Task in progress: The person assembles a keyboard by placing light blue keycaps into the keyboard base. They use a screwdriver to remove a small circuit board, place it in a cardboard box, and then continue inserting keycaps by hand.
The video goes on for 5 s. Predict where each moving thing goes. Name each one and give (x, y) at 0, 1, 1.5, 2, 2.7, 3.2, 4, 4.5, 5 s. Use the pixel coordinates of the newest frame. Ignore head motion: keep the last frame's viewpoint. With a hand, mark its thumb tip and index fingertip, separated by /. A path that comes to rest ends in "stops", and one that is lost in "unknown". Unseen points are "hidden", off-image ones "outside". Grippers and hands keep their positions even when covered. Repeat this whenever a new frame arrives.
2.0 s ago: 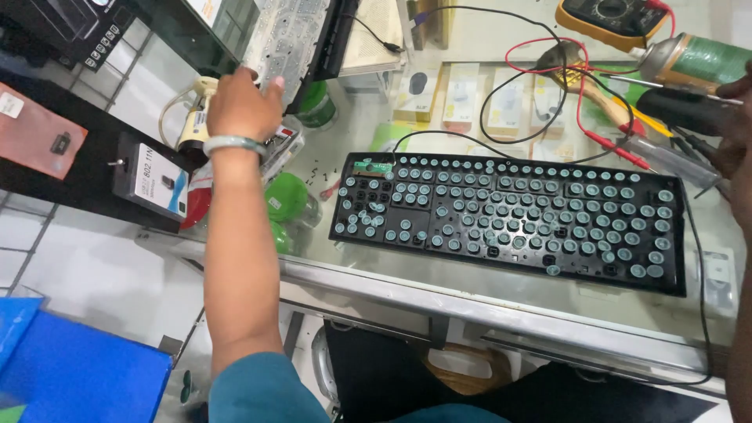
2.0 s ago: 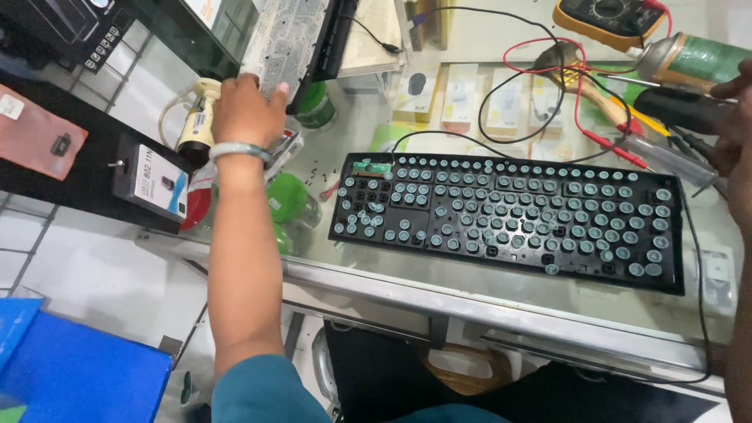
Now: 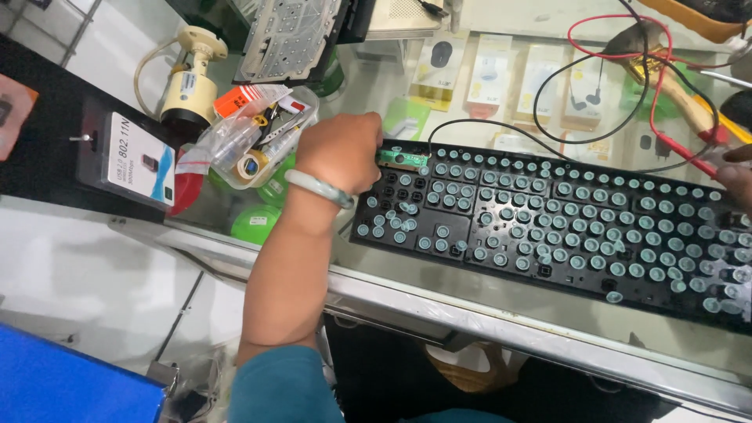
left hand: (370, 166)/(369, 144) (386, 137)/(388, 145) (395, 137)/(390, 130) (400, 120)/(414, 124) (436, 137)/(438, 152) (435, 134)/(424, 151) (423, 124)/(428, 134) (431, 118)/(428, 113) (440, 123)/(402, 142)

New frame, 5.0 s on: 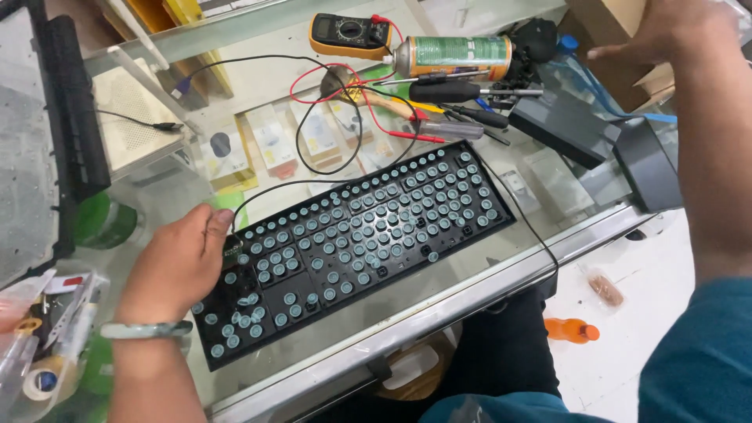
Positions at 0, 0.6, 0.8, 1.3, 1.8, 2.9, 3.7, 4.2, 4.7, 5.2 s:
brown cardboard box: (623, 41) (565, 40) (400, 118) (210, 174) (241, 164) (239, 130) (252, 95) (268, 93) (271, 105) (272, 105)
light blue rubber dome cap: hidden hidden hidden (140, 211) (150, 193) (56, 169) hidden hidden hidden (306, 144)
left hand: (227, 214)/(206, 248) (263, 220)/(245, 227) (285, 235)/(257, 210) (217, 197)/(182, 200) (216, 192)/(183, 190) (141, 153)/(100, 158) unknown
right hand: (598, 57)/(650, 23) (586, 75)/outside (503, 132)/(447, 123) (311, 164)/(297, 130) (329, 146)/(326, 120) (352, 87)/(340, 29) (350, 131)/(337, 122) (356, 142)/(314, 129) (355, 141)/(325, 145) (357, 147)/(335, 149)

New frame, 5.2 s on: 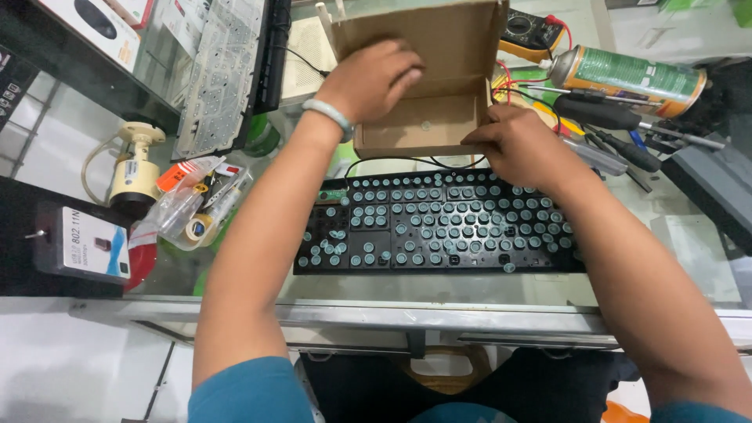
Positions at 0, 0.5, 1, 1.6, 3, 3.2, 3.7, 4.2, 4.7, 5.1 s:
brown cardboard box: (425, 88) (443, 95) (439, 94) (436, 106) (325, 129) stops
screwdriver with clear pink handle: hidden hidden hidden hidden (360, 127) (308, 92) (306, 95) (311, 95) (318, 96) (319, 92)
left hand: (418, 78)/(421, 71) (368, 74)/(364, 54) (348, 38)/(352, 37) (368, 53)/(381, 57) (344, 142)/(353, 126) (280, 113)/(291, 93) (298, 108)/(298, 107) (302, 108)/(299, 115) (307, 111)/(304, 118) (308, 107)/(302, 118)
right hand: (484, 147)/(463, 143) (501, 150)/(486, 150) (525, 168)/(485, 165) (527, 168)/(487, 162) (345, 131)/(344, 108) (364, 123)/(356, 125) (339, 203)/(337, 207) (355, 204)/(349, 208) (355, 201)/(353, 203) (371, 165)/(366, 167)

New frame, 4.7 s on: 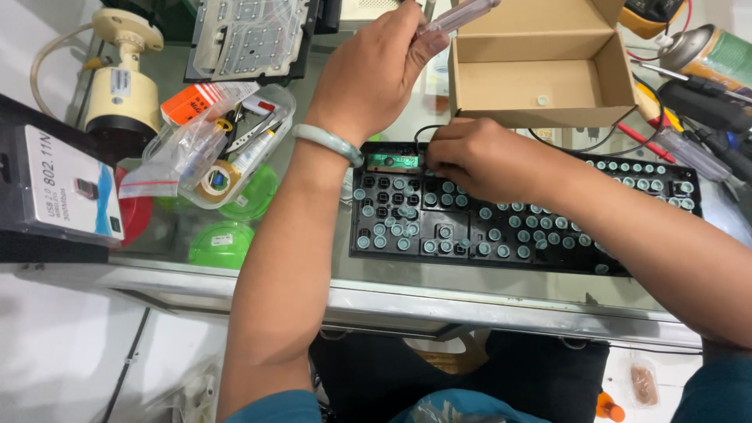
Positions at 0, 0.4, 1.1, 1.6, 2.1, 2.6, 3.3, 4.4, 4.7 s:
right hand: (440, 169)/(439, 172) (467, 127)/(464, 128) (510, 163)/(448, 159) (482, 173)/(448, 176) (468, 182)/(461, 182) (506, 69)/(495, 70) (454, 162)/(432, 154) (437, 145)/(434, 150) (435, 143)/(431, 150)

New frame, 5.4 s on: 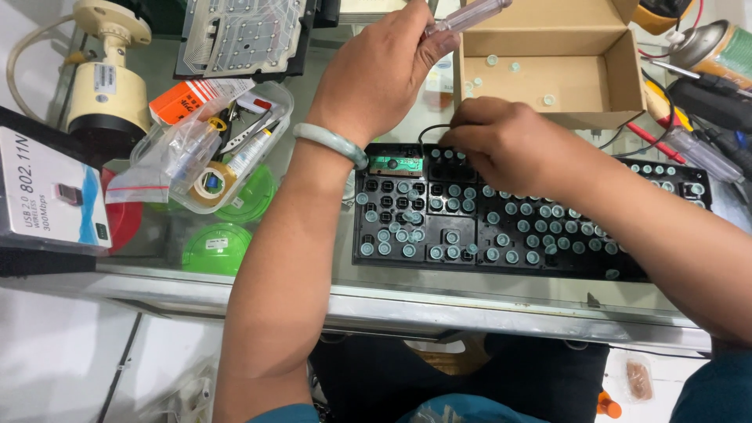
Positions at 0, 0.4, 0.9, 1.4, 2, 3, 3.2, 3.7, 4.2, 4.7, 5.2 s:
screwdriver with clear pink handle: (468, 18) (468, 25) (458, 66) (470, 84) (482, 85) (480, 89) (480, 88) (479, 90) (484, 95) (492, 104) (491, 94)
left hand: (452, 35)/(420, 43) (451, 49)/(417, 63) (423, 151)/(424, 111) (419, 150)/(430, 120) (425, 144)/(437, 110) (428, 145)/(439, 114) (429, 147)/(437, 115) (429, 147)/(435, 113) (427, 149)/(438, 111) (429, 146)/(445, 109) (434, 147)/(440, 108)
right hand: (472, 142)/(443, 146) (459, 151)/(473, 162) (463, 144)/(463, 135) (456, 146)/(458, 144) (494, 111)/(494, 109) (514, 89)/(519, 89) (525, 84)/(523, 80) (470, 163)/(447, 159) (463, 166)/(449, 164) (465, 161)/(452, 166) (482, 164)/(444, 157)

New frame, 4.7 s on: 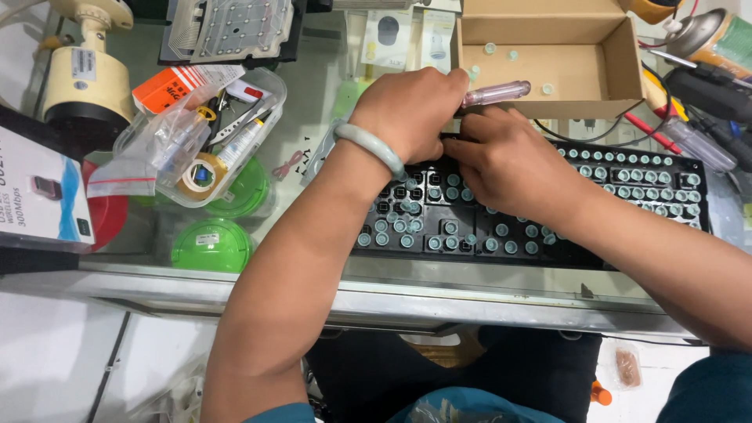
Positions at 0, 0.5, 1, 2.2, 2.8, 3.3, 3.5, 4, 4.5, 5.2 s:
screwdriver with clear pink handle: (492, 94) (492, 84) (494, 57) (487, 63) (466, 59) stops
left hand: (428, 138)/(444, 100) (433, 139)/(439, 98) (443, 123)/(448, 92) (447, 142)/(449, 102) (458, 145)/(444, 105) (466, 145)/(443, 104) (463, 143)/(444, 102) (468, 143)/(445, 100) (477, 145)/(446, 96) (482, 143)/(445, 98)
right hand: (466, 152)/(453, 158) (482, 156)/(444, 149) (479, 133)/(462, 127) (467, 145)/(476, 146) (481, 118)/(483, 119) (501, 132)/(490, 127) (481, 145)/(487, 145) (502, 100)/(502, 100) (498, 145)/(498, 139) (502, 121)/(506, 126)

